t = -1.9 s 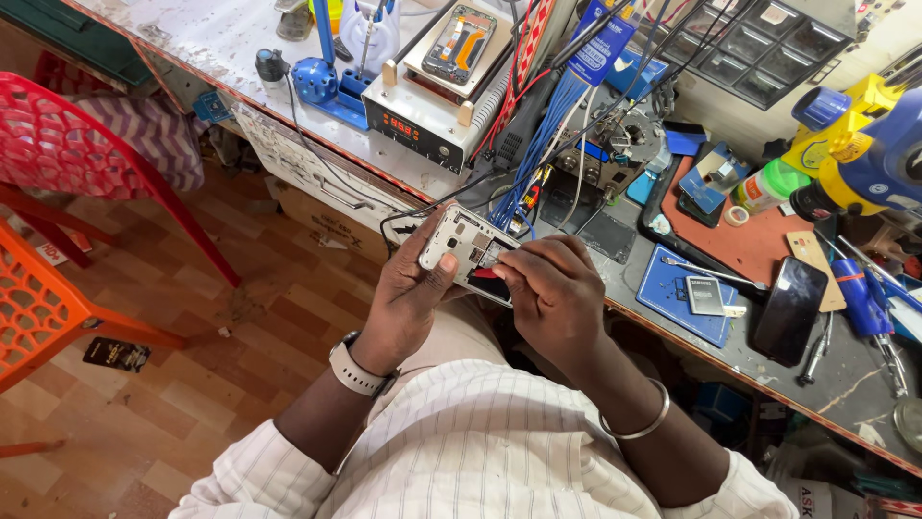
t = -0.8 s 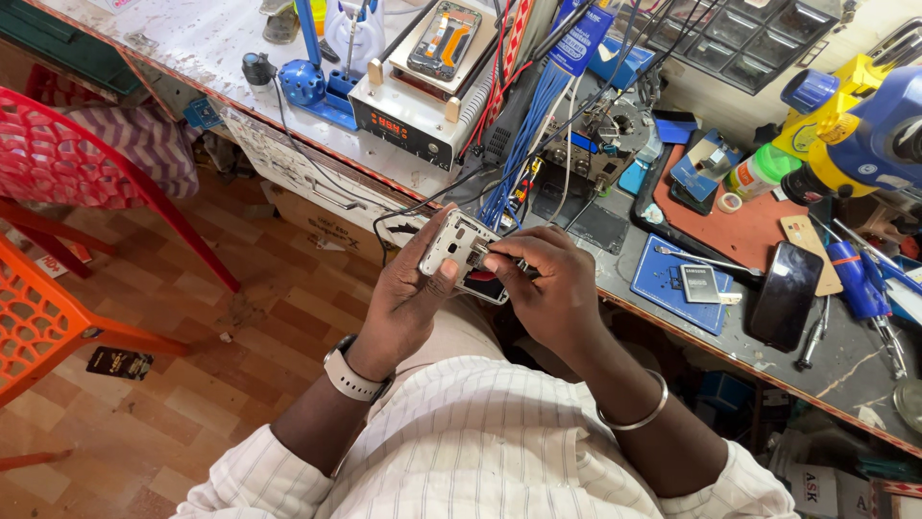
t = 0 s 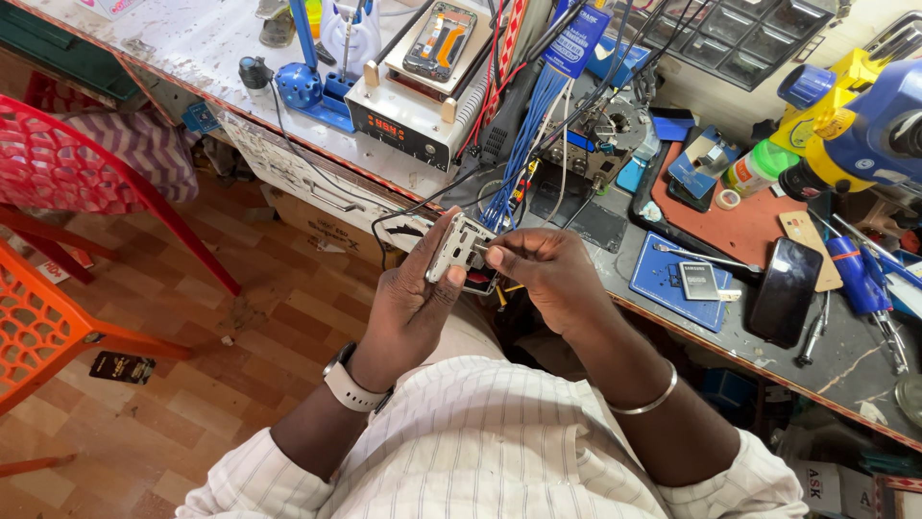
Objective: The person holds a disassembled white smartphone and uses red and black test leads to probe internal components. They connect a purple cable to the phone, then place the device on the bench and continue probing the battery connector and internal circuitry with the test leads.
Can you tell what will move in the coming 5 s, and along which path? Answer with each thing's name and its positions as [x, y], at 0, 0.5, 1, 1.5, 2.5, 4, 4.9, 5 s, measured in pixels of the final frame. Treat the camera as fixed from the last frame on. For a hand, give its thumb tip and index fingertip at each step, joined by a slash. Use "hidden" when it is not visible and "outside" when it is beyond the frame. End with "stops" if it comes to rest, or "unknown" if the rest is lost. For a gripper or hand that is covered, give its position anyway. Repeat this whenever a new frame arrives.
white disassembled smartphone: [465, 255] [466, 258] [471, 259] [469, 259] [483, 263] [497, 264] stops
red test lead clip: [478, 278] [477, 276] [481, 275] [477, 275] [497, 271] [509, 278] stops
black test lead clip: [487, 252] [493, 255] hidden hidden [512, 260] [541, 265] [530, 268] [531, 274]
left hand: [464, 272]/[451, 211] [448, 262]/[445, 213] [458, 266]/[448, 211] [457, 266]/[447, 211] [464, 282]/[460, 233] [471, 296]/[480, 239] stops
right hand: [493, 253]/[485, 251] [492, 253]/[501, 240] [493, 249]/[497, 242] [490, 255]/[495, 242] [481, 301]/[525, 217] [521, 255]/[522, 253] [520, 272]/[521, 263] [522, 278]/[521, 272]

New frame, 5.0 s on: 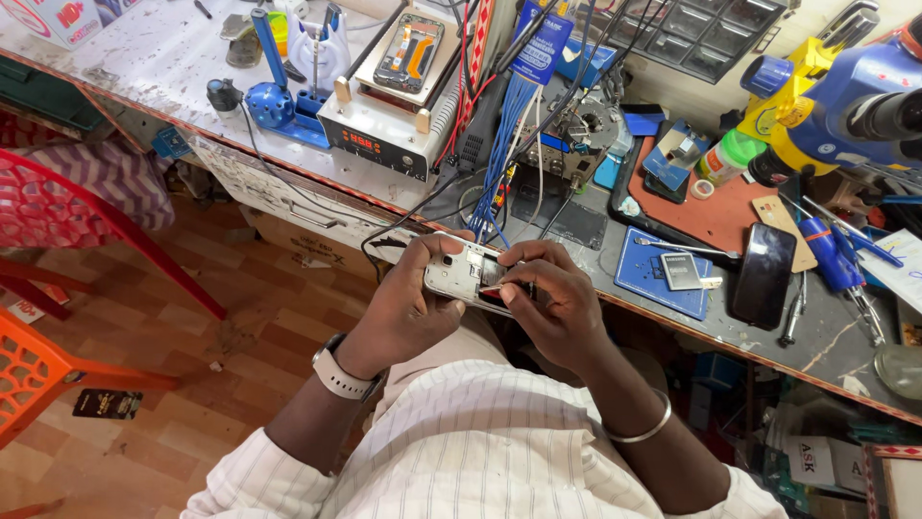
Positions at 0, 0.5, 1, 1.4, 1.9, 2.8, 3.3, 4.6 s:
white disassembled smartphone: [478, 277] [482, 277] [481, 277] [480, 278] [481, 277] [480, 271] [491, 269] [505, 267]
red test lead clip: [490, 293] [493, 294] [494, 295] [491, 294] [495, 289] [490, 281] [499, 280] [510, 278]
left hand: [458, 307]/[459, 251] [465, 305]/[464, 251] [461, 308]/[462, 253] [461, 309]/[463, 253] [458, 308]/[460, 252] [445, 281]/[451, 230] outside [557, 55]/outside
right hand: [506, 290]/[505, 284] [506, 293]/[509, 285] [507, 292]/[507, 283] [505, 294]/[508, 284] [515, 278]/[516, 267] [490, 315]/[506, 251] [498, 312]/[519, 256] [510, 308]/[532, 256]

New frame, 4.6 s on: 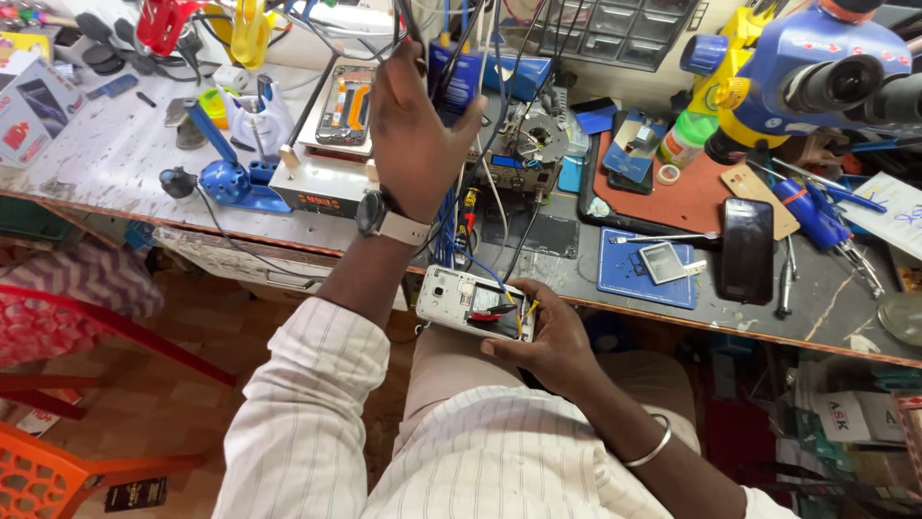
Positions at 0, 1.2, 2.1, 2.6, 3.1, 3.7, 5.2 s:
white disassembled smartphone: [475, 306] [468, 318] [439, 329] [443, 330] [445, 332] [451, 335] [472, 313]
red test lead clip: [483, 316] [475, 327] [443, 349] [448, 351] [451, 354] [457, 356] [477, 327]
left hand: [475, 96]/[413, 52] [422, 302]/[440, 292] [408, 327]/[422, 309] [412, 327]/[425, 310] [415, 327]/[433, 315] [422, 328]/[439, 316] [266, 96]/[242, 92]
right hand: [487, 349]/[502, 287] [477, 365]/[492, 298] [456, 355]/[446, 346] [461, 359]/[450, 346] [463, 357]/[454, 346] [467, 352]/[459, 340] [491, 323]/[482, 321]

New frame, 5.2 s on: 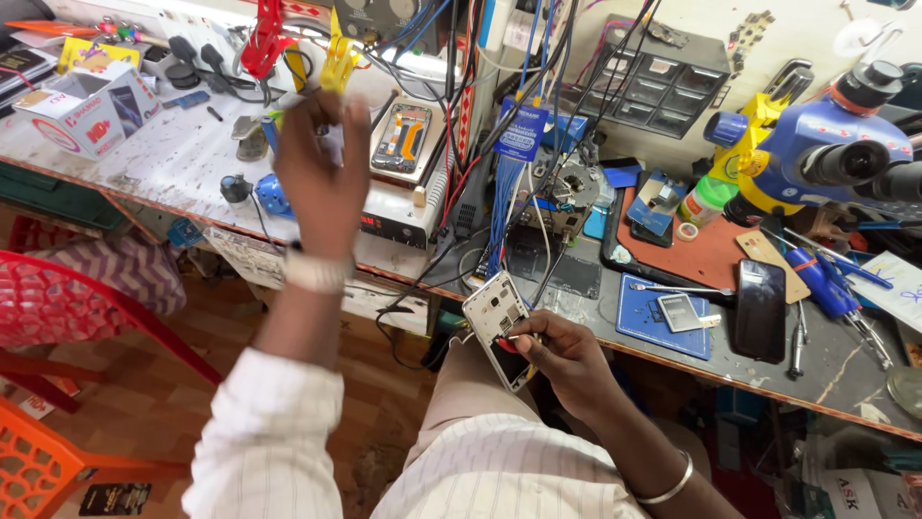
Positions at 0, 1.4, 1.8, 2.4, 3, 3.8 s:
right hand: [521, 341]/[511, 340] [510, 344]/[501, 346] [510, 347]/[499, 349] [510, 345]/[501, 347] [526, 331]/[525, 324] [509, 347]/[509, 333]

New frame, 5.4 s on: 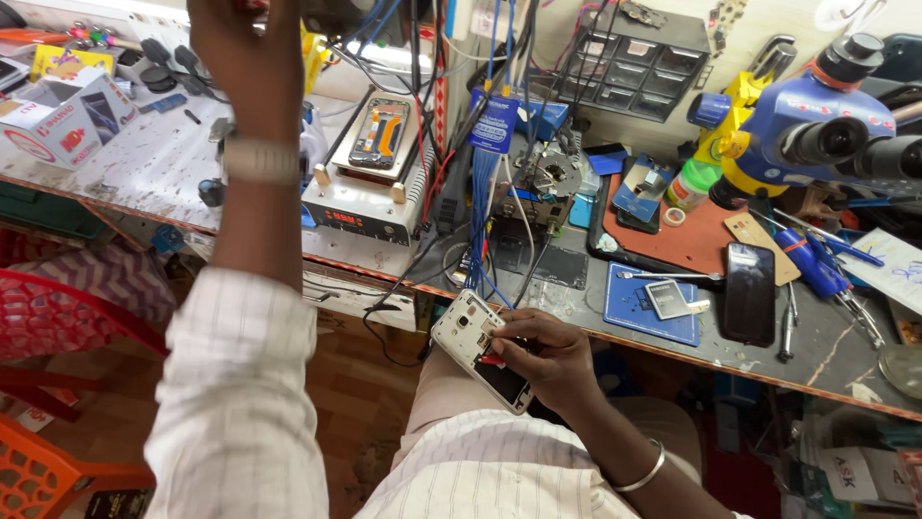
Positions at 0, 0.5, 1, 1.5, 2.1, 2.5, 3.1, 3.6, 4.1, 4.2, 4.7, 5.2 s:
white disassembled smartphone: [483, 350] [486, 358] [464, 341] [465, 339] [464, 339] [467, 340] [470, 346] [470, 347] [473, 350] [473, 351] [474, 347] [472, 337]
red test lead clip: [491, 360] [492, 366] [471, 357] [473, 355] [474, 355] [474, 361] [482, 362] [482, 365] [484, 367] [485, 368] [483, 358] [481, 348]
right hand: [498, 347]/[496, 336] [497, 353]/[497, 343] [484, 357]/[487, 344] [489, 353]/[499, 343] [488, 366]/[488, 349] [487, 368]/[483, 354] [494, 353]/[489, 340] [497, 356]/[491, 346] [499, 357]/[493, 351] [501, 358]/[494, 350] [487, 367]/[495, 331] [510, 353]/[504, 321]

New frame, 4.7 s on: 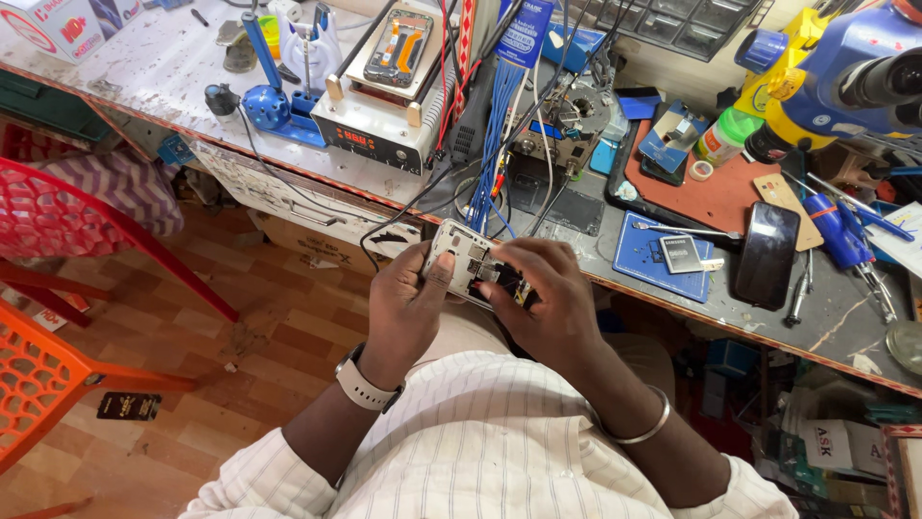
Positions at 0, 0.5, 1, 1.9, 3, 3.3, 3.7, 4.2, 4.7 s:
red test lead clip: [485, 282] [483, 273] [494, 267] [490, 271] [491, 273] [493, 274] [492, 275] [491, 275] [464, 272]
black test lead clip: [507, 275] [504, 265] [505, 247] [502, 251] [503, 253] [505, 254] [504, 255] [504, 255] [476, 255]
left hand: [448, 257]/[457, 249] [443, 256]/[430, 207] [464, 286]/[452, 231] [460, 284]/[444, 240] [461, 286]/[449, 243] [461, 289]/[450, 245] [459, 291]/[449, 245] [460, 289]/[447, 248] [430, 270]/[422, 249]
right hand: [488, 289]/[500, 252] [513, 281]/[510, 252] [533, 273]/[519, 242] [514, 293]/[507, 251] [508, 297]/[508, 250] [509, 299]/[508, 252] [508, 299]/[507, 251] [506, 300]/[506, 253] [499, 304]/[494, 250]

